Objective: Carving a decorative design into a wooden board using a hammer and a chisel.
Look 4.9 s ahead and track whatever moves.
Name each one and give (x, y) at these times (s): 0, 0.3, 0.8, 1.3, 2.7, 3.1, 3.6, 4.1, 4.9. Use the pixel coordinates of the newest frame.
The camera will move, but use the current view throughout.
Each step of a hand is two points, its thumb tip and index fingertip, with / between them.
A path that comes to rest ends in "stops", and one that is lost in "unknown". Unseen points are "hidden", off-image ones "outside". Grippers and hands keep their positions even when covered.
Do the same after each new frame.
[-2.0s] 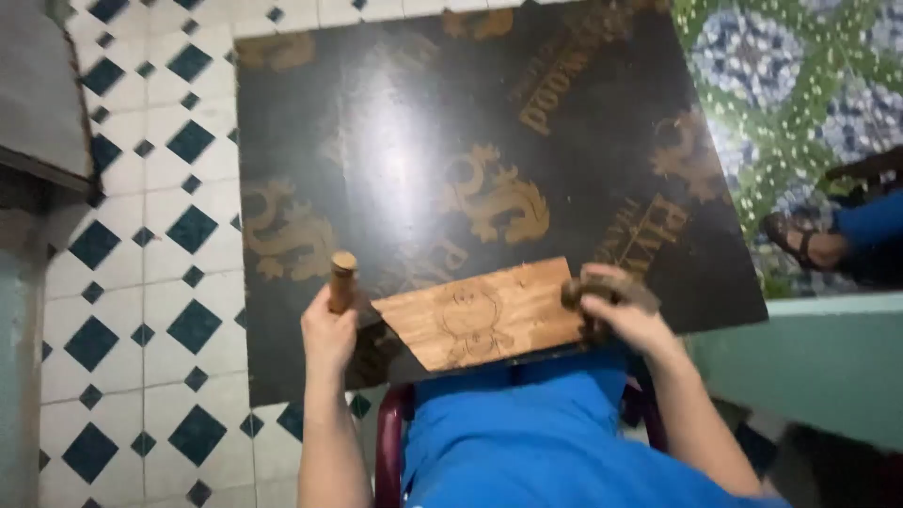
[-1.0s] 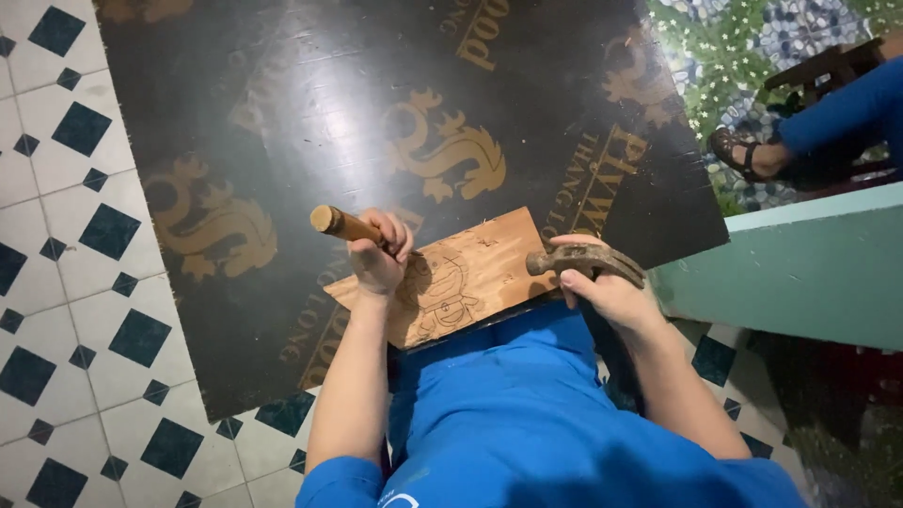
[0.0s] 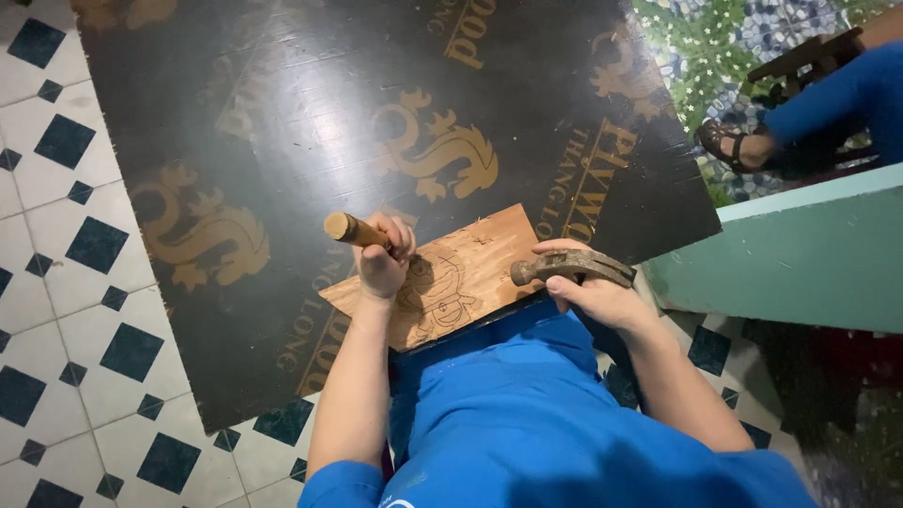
wooden-handled chisel: (372, 238) (377, 237) (375, 235) (376, 237) hidden (338, 251) (360, 249) (363, 251) (368, 252)
claw hammer: (573, 270) (571, 270) (562, 261) (452, 240) (392, 214) (399, 223) (433, 229) (428, 232) (425, 230)
left hand: (361, 253)/(393, 245) (368, 253)/(398, 241) (365, 251)/(397, 241) (372, 257)/(402, 246) (363, 264)/(385, 251) (363, 262)/(385, 249) (362, 266)/(386, 254) (347, 260)/(381, 248) (324, 267)/(361, 258)
right hand: (546, 282)/(536, 246) (545, 282)/(533, 250) (526, 277)/(513, 244) (400, 274)/(379, 218) (336, 248)/(340, 215) (339, 276)/(363, 231) (385, 273)/(400, 236) (382, 268)/(389, 236) (380, 273)/(382, 237)

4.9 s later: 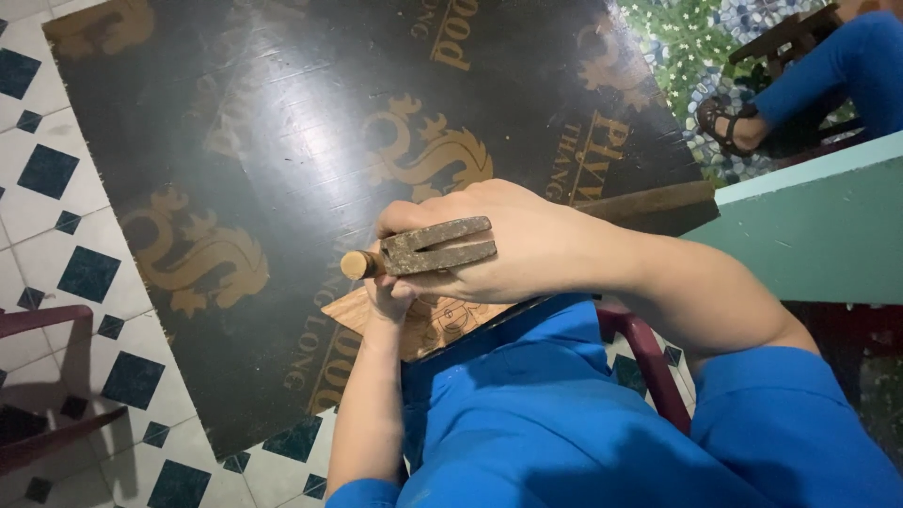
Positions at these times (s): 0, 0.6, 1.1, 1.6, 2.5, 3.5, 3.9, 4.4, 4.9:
wooden-handled chisel: (372, 265) (372, 265) (375, 265) (358, 262) (323, 254) (360, 264) (373, 262) (373, 266) (382, 265)
claw hammer: (437, 246) (437, 247) (439, 248) (413, 258) (542, 243) (557, 263) (531, 245) (481, 249) (490, 246)
left hand: (330, 285)/(366, 272) (319, 275)/(350, 267) (318, 264)/(340, 261) (319, 243)/(328, 242) (280, 252)/(333, 253) (341, 278)/(378, 257) (368, 279)/(395, 263) (381, 285)/(396, 271) (391, 282)/(406, 267)
right hand: (396, 293)/(394, 255) (395, 292)/(401, 257) (395, 294)/(404, 257) (362, 305)/(376, 267) (489, 278)/(503, 257) (524, 277)/(520, 255) (484, 269)/(485, 248) (434, 301)/(412, 246) (446, 294)/(434, 246)

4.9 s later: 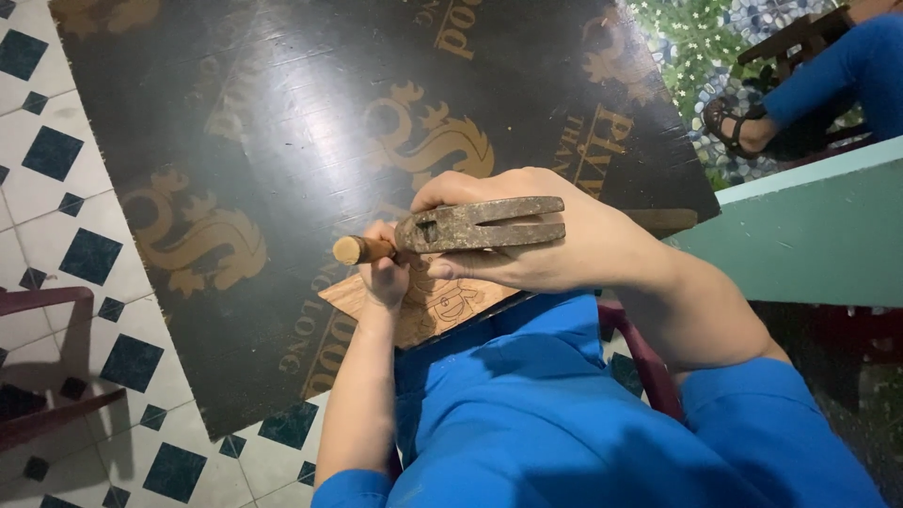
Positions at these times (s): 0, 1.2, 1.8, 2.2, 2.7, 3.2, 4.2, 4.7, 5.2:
wooden-handled chisel: (375, 250) (368, 248) (376, 247) (378, 246) (381, 244) (359, 239) hidden hidden hidden
claw hammer: (480, 226) (469, 224) (463, 224) (464, 222) (467, 222) (445, 220) (436, 245) (420, 237) (421, 190)
left hand: (384, 266)/(400, 254) (385, 264)/(396, 245) (393, 259)/(417, 242) (395, 260)/(417, 227) (398, 262)/(424, 232) (405, 247)/(425, 224) (398, 246)/(407, 241) (401, 213)/(411, 215) (390, 213)/(403, 217)
right hand: (433, 272)/(423, 225) (419, 272)/(411, 218) (417, 272)/(409, 216) (420, 261)/(411, 215) (420, 267)/(415, 217) (388, 268)/(387, 227) (389, 277)/(393, 242) (362, 276)/(377, 237) (395, 223)/(403, 201)

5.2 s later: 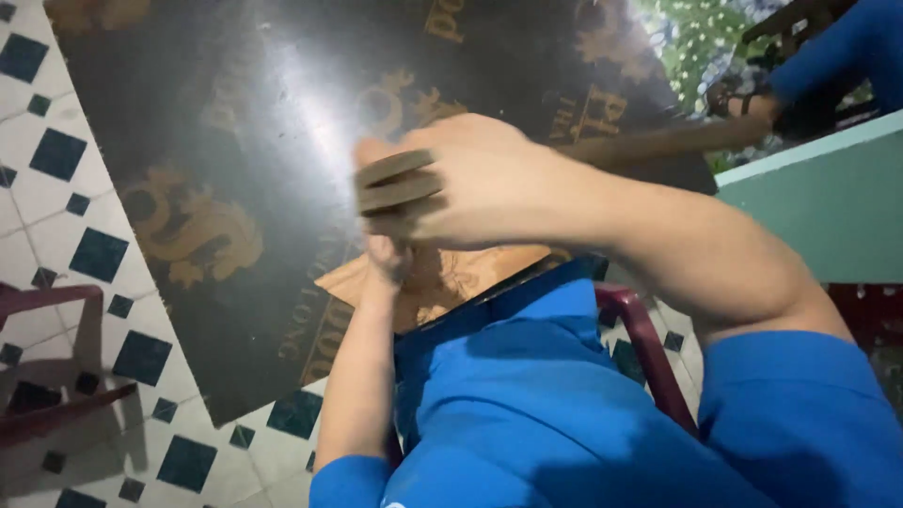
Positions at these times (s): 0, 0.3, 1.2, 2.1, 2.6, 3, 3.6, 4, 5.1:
wooden-handled chisel: hidden (235, 290) (323, 259) (439, 168) (361, 196) (408, 216) (447, 187) (421, 194) (433, 208)
claw hammer: (409, 183) (566, 237) (577, 243) (566, 319) (613, 269) (599, 271) (606, 268) (607, 263) (529, 176)
wooden board with cartoon drawing: (440, 275) (440, 275) (446, 258) (470, 270) (466, 282) stops
left hand: (385, 209)/(399, 213) (262, 268)/(276, 279) (361, 261)/(346, 245) (458, 187)/(448, 181) (357, 185)/(364, 176) (394, 217)/(417, 199) (457, 194)/(461, 183) (431, 197)/(419, 186) (459, 218)/(449, 215)
right hand: (383, 216)/(392, 194) (518, 278)/(521, 255) (535, 264)/(537, 230) (524, 339)/(534, 331) (577, 280)/(574, 264) (569, 283)/(562, 265) (575, 278)/(568, 263) (577, 277)/(569, 253) (484, 206)/(476, 186)

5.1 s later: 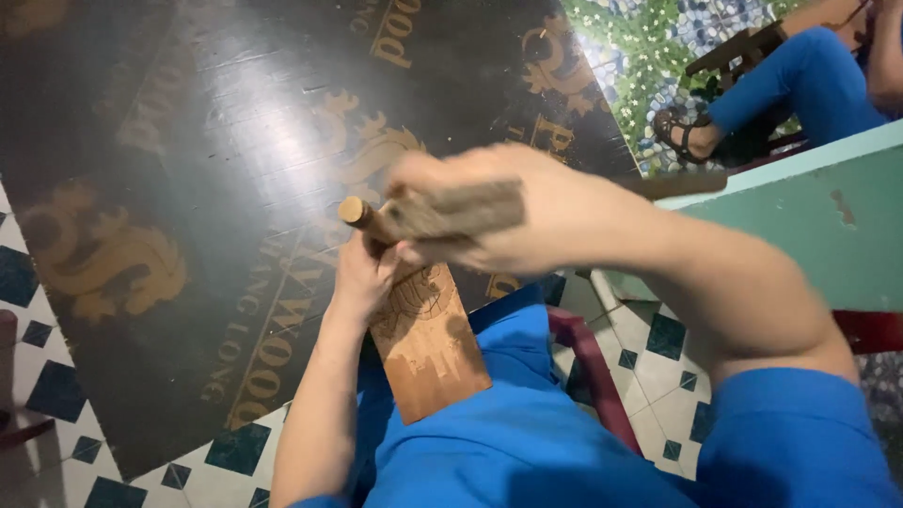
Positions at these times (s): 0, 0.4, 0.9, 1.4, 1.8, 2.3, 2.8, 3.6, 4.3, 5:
wooden-handled chisel: (378, 230) (408, 250) (429, 223) (439, 223) (373, 233) (452, 231) (447, 227) (362, 209) (356, 215) (347, 289)
claw hammer: (460, 210) (364, 141) (424, 143) (453, 140) (545, 203) (580, 246) (582, 253) (557, 246) (563, 281) (514, 302)
left hand: (405, 242)/(396, 237) (424, 245)/(407, 234) (447, 235)/(424, 230) (444, 239)/(436, 218) (389, 235)/(382, 219) (452, 253)/(448, 243) (447, 250)/(443, 241) (369, 207)/(358, 200) (356, 205)/(354, 194) (353, 277)/(335, 283)
right hand: (411, 243)/(403, 219) (334, 187)/(358, 177) (410, 183)/(414, 185) (401, 195)/(438, 173) (500, 224)/(493, 194) (549, 256)/(540, 230) (549, 264)/(540, 243) (520, 259)/(514, 231) (526, 298)/(528, 263) (483, 319)/(480, 285)

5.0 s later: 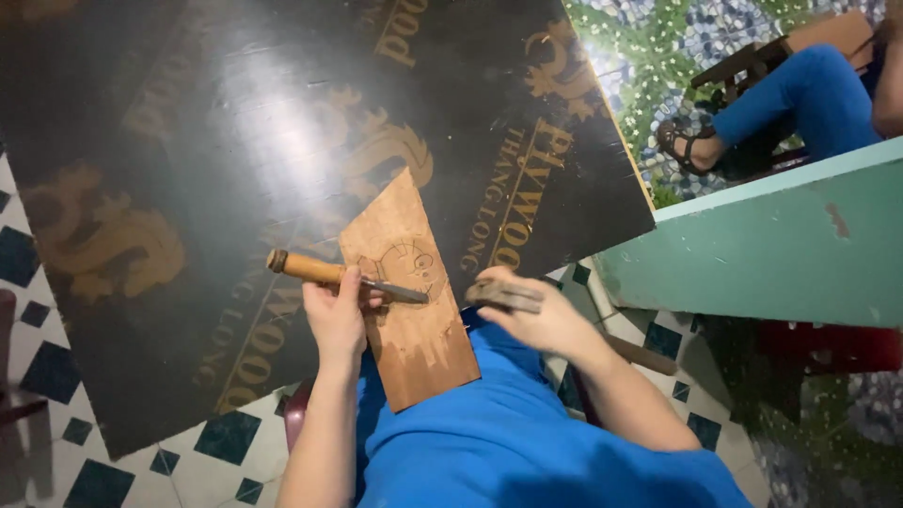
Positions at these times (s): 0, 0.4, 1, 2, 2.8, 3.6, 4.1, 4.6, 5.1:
wooden-handled chisel: (347, 278) (336, 277) (360, 207) (359, 205) (403, 246) (349, 212) (386, 171) (394, 177) (409, 186)
claw hammer: (511, 296) (477, 300) (469, 248) (481, 256) (522, 259) (563, 267) (566, 267) (552, 267) (557, 263)
left hand: (354, 266)/(336, 271) (339, 263)/(327, 267) (364, 194)/(350, 197) (362, 193)/(347, 189) (399, 232)/(390, 224) (358, 197)/(350, 185) (368, 148)/(395, 137) (400, 156)/(395, 148) (413, 193)/(393, 153)
right hand: (479, 311)/(478, 278) (444, 307)/(440, 273) (436, 261)/(450, 248) (453, 263)/(470, 262) (477, 288)/(491, 214) (520, 281)/(534, 233) (526, 282)/(535, 237) (516, 281)/(521, 240) (524, 275)/(530, 236)

